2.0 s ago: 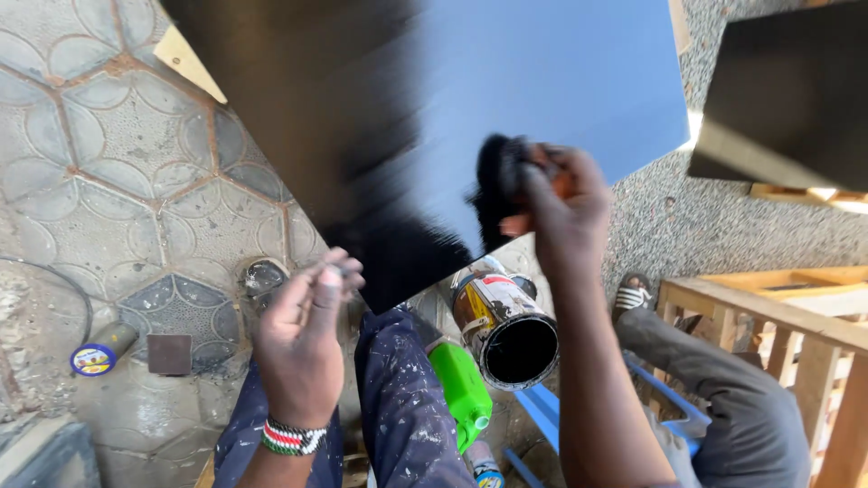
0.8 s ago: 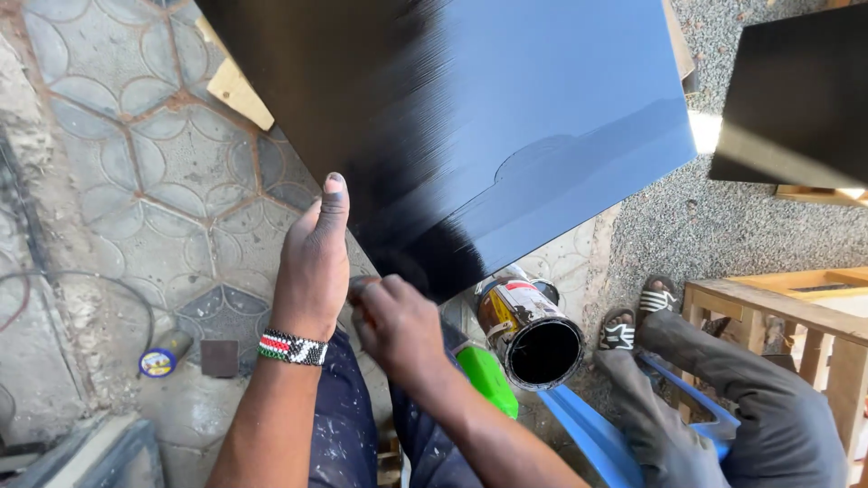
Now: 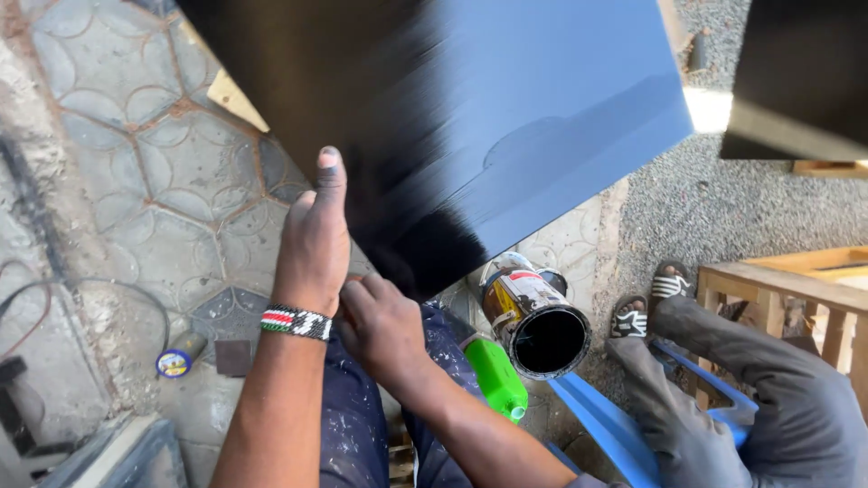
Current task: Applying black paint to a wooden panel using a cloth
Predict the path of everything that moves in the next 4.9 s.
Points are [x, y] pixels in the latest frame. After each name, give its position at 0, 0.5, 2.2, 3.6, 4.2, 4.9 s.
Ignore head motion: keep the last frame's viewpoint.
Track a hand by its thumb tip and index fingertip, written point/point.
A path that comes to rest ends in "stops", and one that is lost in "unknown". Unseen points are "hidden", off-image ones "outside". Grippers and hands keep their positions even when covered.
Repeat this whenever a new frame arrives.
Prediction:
paint-soaked orange cloth: [351, 283] [616, 113] [321, 245] [531, 337] [528, 328] [526, 347]
left hand: [323, 155]/[336, 231] [314, 142]/[332, 220] [191, 121]/[227, 166] [491, 372]/[488, 363] [500, 363]/[493, 346] [515, 322]/[507, 315]
right hand: [359, 300]/[354, 285] [630, 110]/[622, 100] [366, 242]/[365, 233] [536, 337]/[542, 329] [537, 322]/[531, 321] [536, 337]/[538, 336]

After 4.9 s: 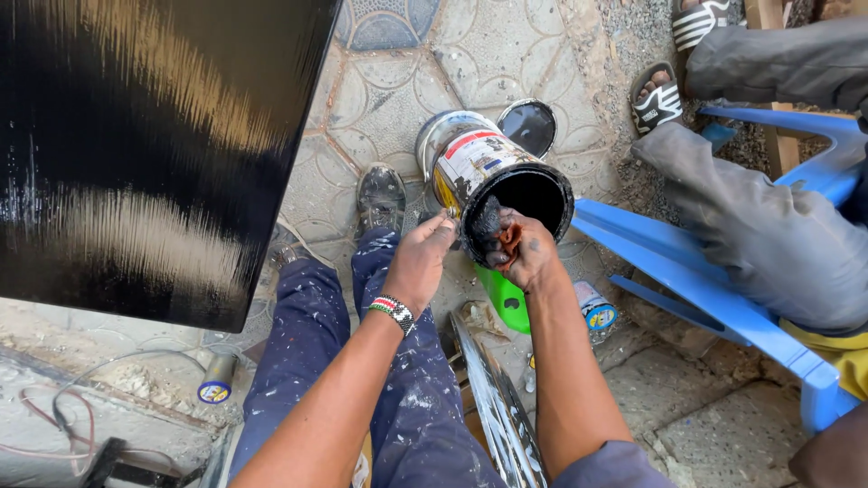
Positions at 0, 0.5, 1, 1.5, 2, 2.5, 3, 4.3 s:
paint-soaked orange cloth: [496, 233] [500, 229] [504, 230] [338, 137] outside outside outside outside
left hand: [451, 223]/[450, 211] [446, 217]/[455, 213] [453, 217]/[467, 218] [136, 304]/[182, 316] outside outside outside outside
right hand: [505, 214]/[505, 212] [505, 204]/[503, 213] [508, 211]/[507, 218] [345, 109]/[317, 93] outside outside [4, 274]/outside outside

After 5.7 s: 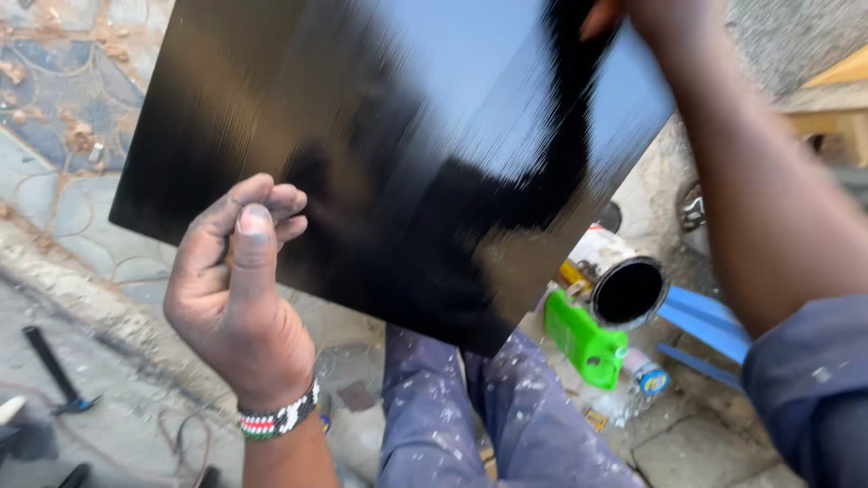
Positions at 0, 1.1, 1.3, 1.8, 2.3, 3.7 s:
paint-soaked orange cloth: [599, 14] [362, 399] [592, 362] [609, 276] [599, 271] [675, 277]
left hand: [249, 206]/[252, 182] [363, 328]/[370, 298] [598, 384]/[585, 390] [624, 346]/[615, 338] [612, 335]/[600, 326] [610, 332]/[606, 344]
right hand: outside/[568, 19] [381, 404]/[376, 390] [593, 353]/[587, 342] [613, 276]/[612, 265] [603, 268]/[596, 263] [683, 253]/[644, 248]

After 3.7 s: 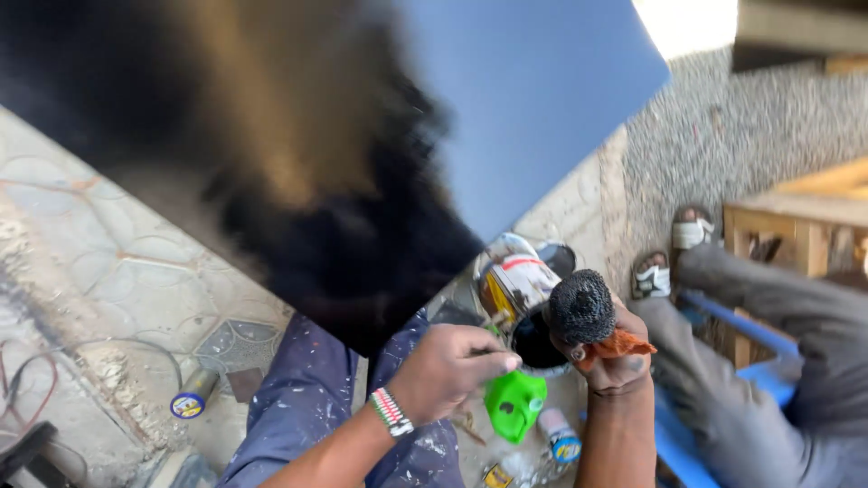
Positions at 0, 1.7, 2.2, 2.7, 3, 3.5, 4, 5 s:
paint-soaked orange cloth: [590, 319] [449, 30] [174, 286] outside [236, 181] [263, 132] [487, 375] [532, 317]
left hand: [502, 357]/[497, 372] outside outside outside outside outside [393, 341]/[410, 349] [499, 370]/[493, 360]
right hand: [603, 294]/[567, 282] [468, 15]/[451, 8] [200, 296]/[193, 280] outside [265, 204]/[245, 179] [275, 180]/[273, 165] [495, 365]/[493, 353] [538, 310]/[530, 307]

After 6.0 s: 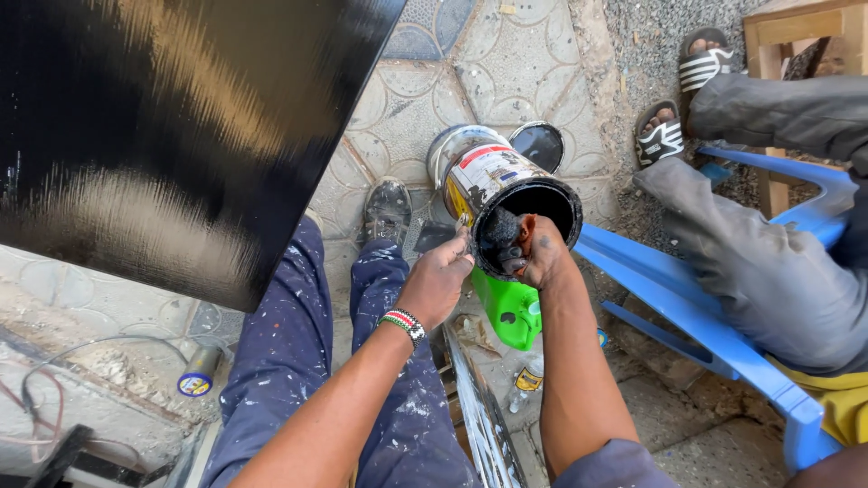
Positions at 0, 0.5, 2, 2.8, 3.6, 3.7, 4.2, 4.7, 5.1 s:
paint-soaked orange cloth: [506, 237] [575, 206] outside hidden hidden hidden outside outside hidden
left hand: [469, 256]/[464, 234] [403, 330]/[433, 315] unknown
right hand: [516, 215]/[513, 224] [590, 168]/[538, 176] unknown

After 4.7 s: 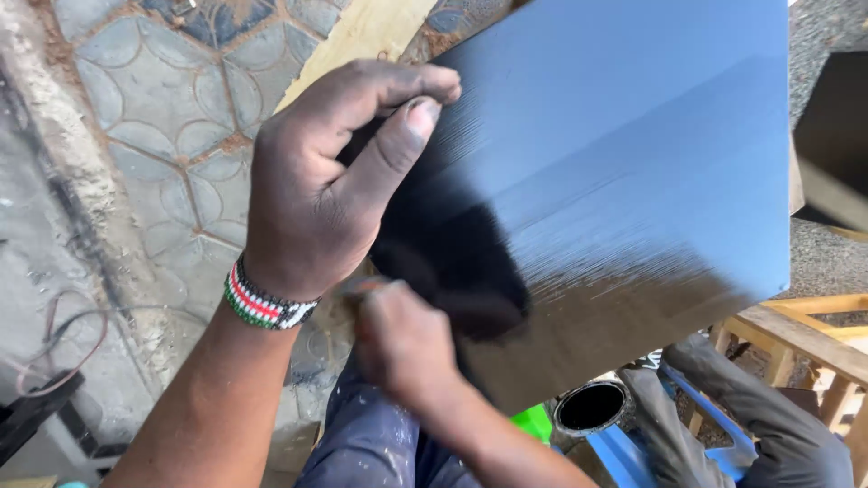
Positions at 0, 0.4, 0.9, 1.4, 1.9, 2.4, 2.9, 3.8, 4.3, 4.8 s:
paint-soaked orange cloth: [361, 290] [821, 29] [331, 336] [625, 446] [589, 399] [568, 379] [570, 403] [572, 403] [682, 431] [633, 158]
left hand: [425, 105]/[439, 89] [446, 107]/[457, 92] [433, 182]/[441, 149] outside [581, 439]/[578, 422] [569, 426]/[561, 400] [566, 419]/[562, 393] [569, 419]/[565, 399] [572, 435]/[557, 457] [337, 231]/[355, 203]
right hand: [364, 321]/[359, 292] [832, 35]/[833, 24] [329, 341]/[339, 327] [633, 453]/[635, 437] [595, 400]/[593, 389] [578, 375]/[576, 367] [577, 396]/[581, 401] [578, 393]/[581, 403] [701, 423]/[680, 412] [633, 145]/[635, 130]

